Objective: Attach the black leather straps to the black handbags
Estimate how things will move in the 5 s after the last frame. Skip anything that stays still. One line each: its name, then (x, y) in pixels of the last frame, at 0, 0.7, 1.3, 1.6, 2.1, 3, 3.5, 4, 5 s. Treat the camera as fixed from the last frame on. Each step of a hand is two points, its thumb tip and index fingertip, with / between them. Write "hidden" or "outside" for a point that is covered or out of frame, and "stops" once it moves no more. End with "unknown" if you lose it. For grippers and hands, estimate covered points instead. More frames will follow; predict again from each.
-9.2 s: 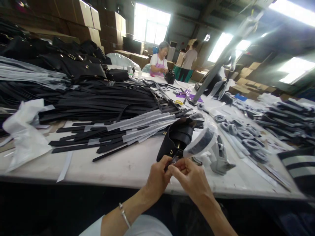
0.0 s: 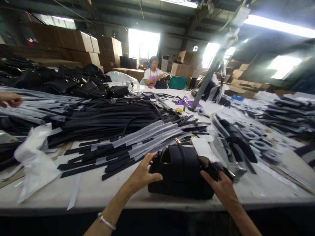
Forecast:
black handbag with gold buckle: (181, 172) (191, 178) (189, 177) (179, 178) (173, 178) (183, 172) (179, 172) (175, 172) (176, 174)
black strap in clear sleeve: hidden hidden hidden hidden hidden hidden hidden (138, 130) (145, 140)
left hand: (161, 175)/(160, 154) (204, 219)/(200, 196) (168, 150)/(167, 143) (171, 149)/(170, 142) (175, 156)/(179, 144) (168, 191)/(172, 179) (127, 151)/(130, 148) (114, 144)/(115, 144) (121, 154)/(121, 155)
right hand: (203, 170)/(207, 165) (178, 150)/(172, 142) (211, 189)/(208, 170) (194, 203)/(190, 166) (187, 190)/(186, 162) (186, 180)/(193, 188) unknown

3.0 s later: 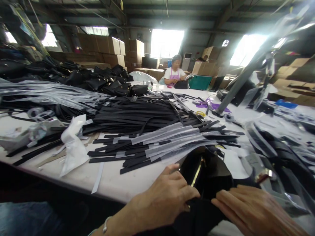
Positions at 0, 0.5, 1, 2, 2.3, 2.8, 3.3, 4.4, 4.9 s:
black handbag with gold buckle: (204, 187) (200, 186) (195, 184) (197, 187) stops
black strap in clear sleeve: hidden hidden (157, 131) (166, 143) (174, 145) (180, 142) (180, 136) (180, 141) (182, 138)
left hand: (190, 207)/(196, 196) (146, 150)/(148, 147) (134, 141)/(134, 141) (141, 153)/(140, 154) (146, 156)/(148, 154) (166, 156)/(162, 150) (160, 171)/(159, 171) (164, 175)/(166, 183) (191, 212)/(174, 192)

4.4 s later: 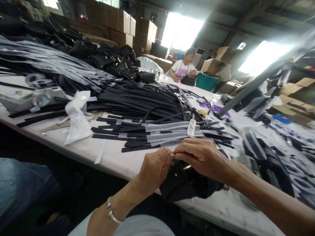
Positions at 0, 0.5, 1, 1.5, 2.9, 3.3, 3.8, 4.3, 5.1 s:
black handbag with gold buckle: (190, 178) (193, 173) (192, 173) (192, 173) (196, 177) (198, 178) (197, 177) (198, 176) (198, 173)
black strap in clear sleeve: (192, 128) (192, 126) (193, 127) (192, 127) (195, 132) (199, 135) (199, 136) (191, 131) (192, 130)
left hand: (171, 155)/(172, 162) (190, 188)/(177, 171) (185, 173)/(178, 172) (179, 170)/(178, 174) (176, 178)/(175, 176) (181, 172)/(178, 172) (177, 173)/(178, 179) (176, 181)/(175, 189) (178, 173)/(177, 176)
right hand: (177, 154)/(175, 156) (193, 169)/(189, 173) (190, 171)/(192, 182) (185, 182)/(187, 186) (181, 164)/(182, 169) (184, 161)/(183, 166) (180, 159)/(179, 166) (182, 186)/(179, 180) (179, 174)/(175, 167)

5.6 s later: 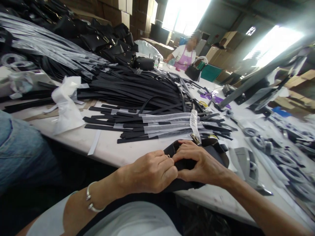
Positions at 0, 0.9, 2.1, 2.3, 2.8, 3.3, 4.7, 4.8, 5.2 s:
black handbag with gold buckle: (194, 166) (187, 166) (190, 167) (190, 168) (191, 171) (191, 170) (195, 162) (195, 163) (194, 169)
black strap in clear sleeve: (194, 121) (193, 123) (194, 126) (194, 127) (198, 129) (199, 128) (201, 125) (200, 125) (205, 127)
left hand: (175, 172)/(168, 178) (137, 188)/(141, 198) (175, 170)/(176, 171) (176, 171)/(177, 171) (179, 170)/(171, 165) (177, 167)/(171, 164) (185, 180)/(189, 155) (185, 179)/(191, 154) (194, 187)/(199, 162)
right hand: (179, 172)/(173, 166) (182, 169)/(176, 161) (189, 167)/(177, 145) (189, 169)/(178, 146) (188, 168)/(179, 150) (187, 169)/(179, 152) (221, 131)/(214, 125) (219, 129)/(211, 123) unknown

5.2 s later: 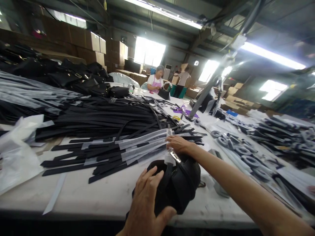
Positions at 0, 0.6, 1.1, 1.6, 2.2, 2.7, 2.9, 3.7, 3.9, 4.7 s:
black handbag with gold buckle: (172, 185) (164, 182) (164, 182) (164, 182) (164, 182) (172, 179) (175, 178) (185, 180) (183, 182) (187, 194)
black strap in clear sleeve: (168, 142) (169, 147) (178, 123) (164, 137) (157, 129) (162, 138) (219, 174) (221, 181) (217, 190) (252, 179)
left hand: (167, 205)/(163, 176) (170, 116)/(173, 121) (202, 119)/(204, 124) (150, 151)/(152, 136) (151, 184)/(150, 161) unknown

